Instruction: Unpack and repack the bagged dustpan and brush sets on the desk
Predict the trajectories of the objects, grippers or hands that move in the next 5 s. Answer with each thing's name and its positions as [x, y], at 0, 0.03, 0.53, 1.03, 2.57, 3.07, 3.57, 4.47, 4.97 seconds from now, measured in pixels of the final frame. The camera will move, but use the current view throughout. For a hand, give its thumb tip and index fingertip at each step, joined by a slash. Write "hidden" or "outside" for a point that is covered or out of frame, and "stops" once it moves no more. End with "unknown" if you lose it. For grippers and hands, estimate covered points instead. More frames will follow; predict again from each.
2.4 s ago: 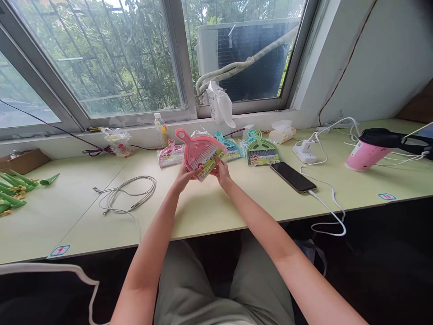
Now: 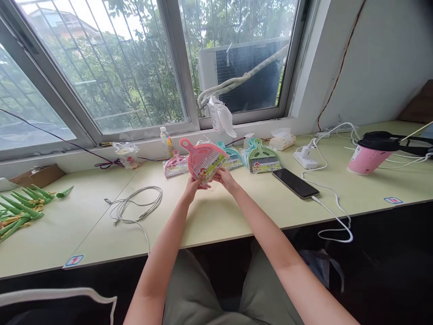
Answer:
bagged pink dustpan and brush set: [206, 161] [205, 159] [191, 163] [196, 169] [202, 159] [223, 161] [235, 156] [222, 156] [225, 157]
left hand: [207, 174]/[205, 172] [207, 174]/[204, 172] [187, 173]/[186, 174] unknown
right hand: [210, 166]/[212, 167] [211, 166]/[212, 167] [218, 170]/[211, 161] [212, 174]/[210, 168] [215, 166]/[216, 164] [243, 171]/[243, 168] [249, 167]/[248, 164] [236, 160]/[234, 151] unknown

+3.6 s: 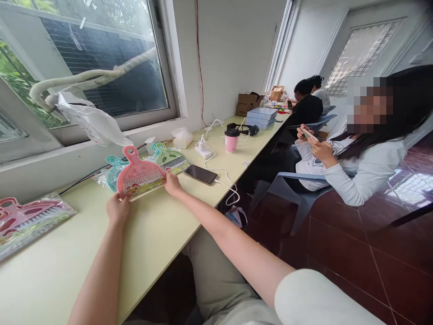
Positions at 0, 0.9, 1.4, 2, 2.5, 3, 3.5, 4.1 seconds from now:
bagged pink dustpan and brush set: [141, 176] [124, 181] [128, 184] stops
left hand: [129, 192]/[128, 195] [117, 197]/[97, 186] [121, 194]/[111, 184] [171, 188]/[170, 178] [162, 182]/[161, 174] [162, 181]/[155, 172] [162, 185]/[160, 174] [160, 186]/[162, 179]
right hand: [163, 181]/[160, 178] [144, 180]/[138, 170] unknown

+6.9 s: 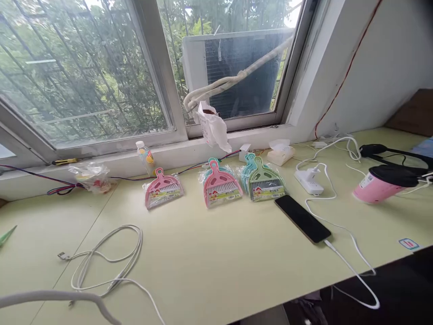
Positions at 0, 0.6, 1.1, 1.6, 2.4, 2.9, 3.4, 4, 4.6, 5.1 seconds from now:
pink dustpan: [163, 190] [163, 190] [163, 190] [163, 190] [163, 190] [163, 205] [171, 209] [175, 207] [173, 201] [179, 204]
pink hand brush with white bristles: [163, 188] [163, 188] [163, 188] [163, 188] [163, 188] [163, 203] [171, 206] [175, 205] [173, 199] [178, 202]
colorful paper label card: [164, 195] [164, 195] [164, 195] [164, 195] [164, 195] [167, 215] [175, 219] [177, 221] [179, 213] [187, 215]
clear plastic bag: [163, 191] [163, 191] [163, 191] [163, 191] [163, 191] [163, 208] [171, 212] [174, 214] [172, 210] [179, 214]

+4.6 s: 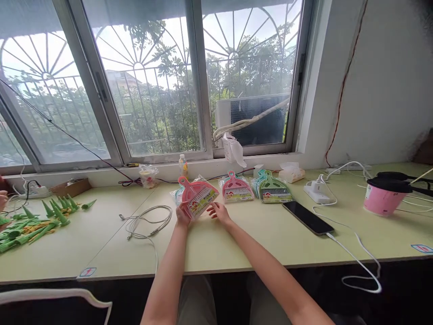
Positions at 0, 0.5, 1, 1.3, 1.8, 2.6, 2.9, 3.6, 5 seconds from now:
pink dustpan: [198, 196] [203, 200] [212, 193] [211, 192] [208, 200] [209, 199] [207, 203] [208, 199] [205, 199]
pink hand brush with white bristles: [198, 195] [203, 199] [212, 192] [211, 191] [208, 200] [209, 199] [207, 203] [207, 199] [206, 204]
colorful paper label card: [202, 202] [209, 206] [219, 200] [220, 196] [217, 201] [218, 201] [217, 204] [219, 199] [258, 224]
clear plastic bag: [198, 198] [203, 202] [212, 193] [210, 191] [204, 195] [145, 220] [145, 217] [154, 218] [154, 218]
left hand: [189, 200]/[192, 198] [181, 195]/[186, 191] [205, 203]/[211, 204] [208, 215]/[209, 211] [192, 195]/[197, 196] [163, 211]/[140, 220] [178, 211]/[168, 208] [192, 192]/[195, 189] [198, 196]/[204, 199]
right hand: [211, 203]/[209, 208] [214, 200]/[216, 202] [224, 196]/[224, 196] [227, 195]/[225, 194] [223, 197]/[221, 196] [223, 198]/[222, 196] [221, 201]/[220, 199] [223, 198]/[223, 196] [203, 195]/[205, 196]

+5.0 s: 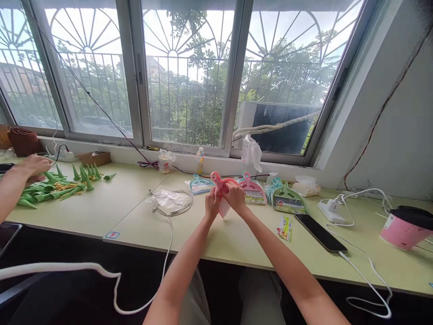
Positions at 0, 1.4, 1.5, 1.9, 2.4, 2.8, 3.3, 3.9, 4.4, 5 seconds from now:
pink dustpan: [224, 191] [222, 207] [222, 208] [224, 209] [239, 221] [248, 226] [251, 224] [238, 212] [226, 194] [216, 190]
pink hand brush with white bristles: [223, 197] [265, 209] [272, 216] [264, 222] [267, 218] [249, 225] [251, 223] [239, 215] [226, 195] [216, 190]
colorful paper label card: [285, 228] [285, 228] [285, 228] [285, 228] [285, 228] [285, 228] [285, 228] [285, 228] [289, 220] [244, 245]
right hand: [222, 188]/[223, 189] [254, 200]/[258, 204] [258, 209]/[264, 211] [258, 216]/[261, 217] [255, 209]/[257, 212] [239, 217]/[242, 217] [241, 214]/[242, 214] [234, 203]/[236, 203] [277, 233]/[276, 226] [258, 275]/[241, 272]

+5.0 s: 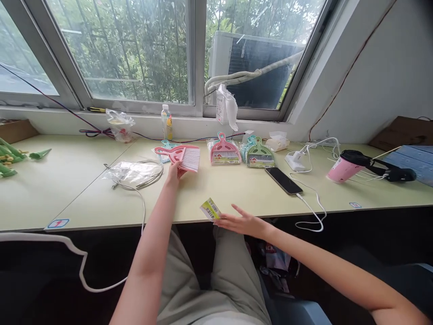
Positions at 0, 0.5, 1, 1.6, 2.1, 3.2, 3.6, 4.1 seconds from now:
pink dustpan: [185, 157] [181, 159] [186, 157] [187, 155] [193, 155] [193, 156] [192, 156] [196, 152]
pink hand brush with white bristles: [185, 157] [182, 157] [186, 156] [186, 154] [192, 154] [192, 156] [191, 156] [195, 151]
colorful paper label card: [211, 210] [199, 193] [199, 161] [204, 156] [212, 157] [208, 158] [208, 158] [214, 153]
left hand: [183, 162]/[183, 159] [181, 162]/[180, 160] [184, 160]/[185, 160] [187, 165]/[186, 160] [193, 165]/[190, 156] [190, 164]/[188, 158] [191, 164]/[188, 158] [169, 155]/[168, 152]
right hand: [229, 227]/[213, 229] [239, 180]/[230, 175] [191, 167]/[185, 163] [195, 161]/[196, 153] [199, 162]/[201, 158] [198, 164]/[199, 160] [198, 163]/[199, 160] [202, 158]/[203, 155]

